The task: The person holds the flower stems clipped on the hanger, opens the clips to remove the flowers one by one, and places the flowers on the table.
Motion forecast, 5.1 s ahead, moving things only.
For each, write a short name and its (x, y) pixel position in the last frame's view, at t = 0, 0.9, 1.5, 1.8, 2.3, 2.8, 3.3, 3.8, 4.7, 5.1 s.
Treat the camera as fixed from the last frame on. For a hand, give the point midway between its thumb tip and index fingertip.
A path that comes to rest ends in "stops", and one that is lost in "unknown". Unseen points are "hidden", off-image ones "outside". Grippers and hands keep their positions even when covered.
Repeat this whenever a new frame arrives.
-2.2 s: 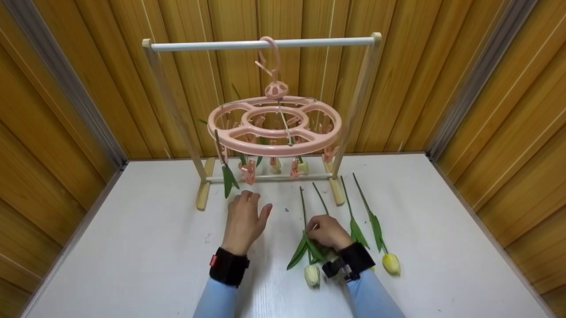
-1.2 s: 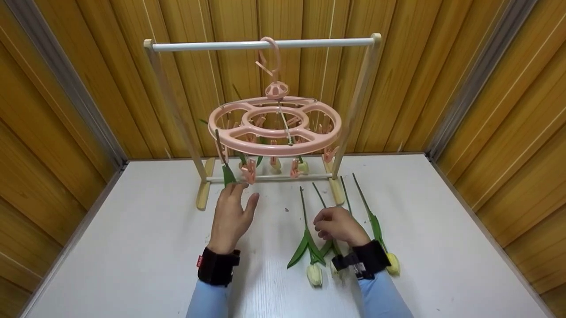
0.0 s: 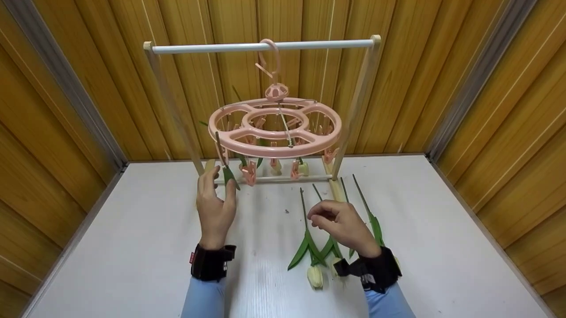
yellow tulip: (226, 170) (230, 170) (239, 178) (245, 184) (254, 195) (274, 201) (287, 201) stops
left hand: (231, 176) (229, 169) (230, 168) (233, 169) (251, 171) (271, 177) (276, 180) stops
right hand: (314, 220) (309, 216) (306, 218) (304, 218) (299, 220) (286, 215) (287, 214) (289, 212) stops

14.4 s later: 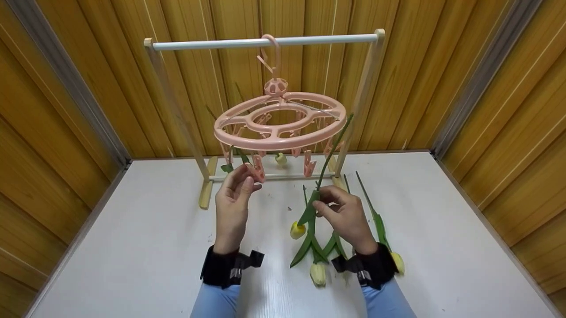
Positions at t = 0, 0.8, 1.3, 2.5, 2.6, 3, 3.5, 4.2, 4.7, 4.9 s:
yellow tulip: (317, 191) (326, 187) (325, 189) (300, 212) (299, 214) (293, 220) (289, 228) (286, 236) stops
left hand: (254, 174) (267, 183) (268, 186) (269, 188) (269, 188) (268, 189) (267, 193) (264, 194) (251, 189) (244, 185)
right hand: (318, 202) (325, 198) (324, 199) (305, 221) (303, 222) (297, 228) (294, 235) stops

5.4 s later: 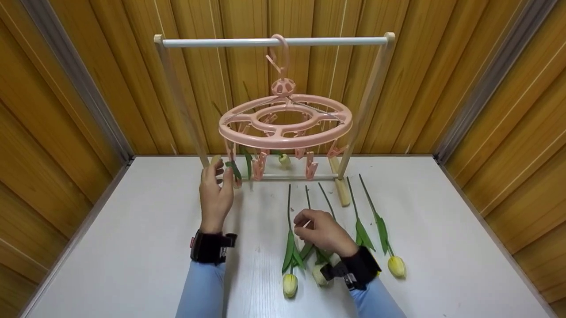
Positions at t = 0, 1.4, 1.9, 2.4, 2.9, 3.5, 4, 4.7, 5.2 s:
peach pink tulip: (233, 164) (246, 177) (254, 191) (271, 202) (286, 200) (296, 197) stops
left hand: (231, 167) (240, 160) (253, 167) (269, 178) (280, 182) (285, 184) (279, 184) stops
right hand: (299, 230) (302, 217) (301, 218) (292, 217) (294, 212) (298, 208) stops

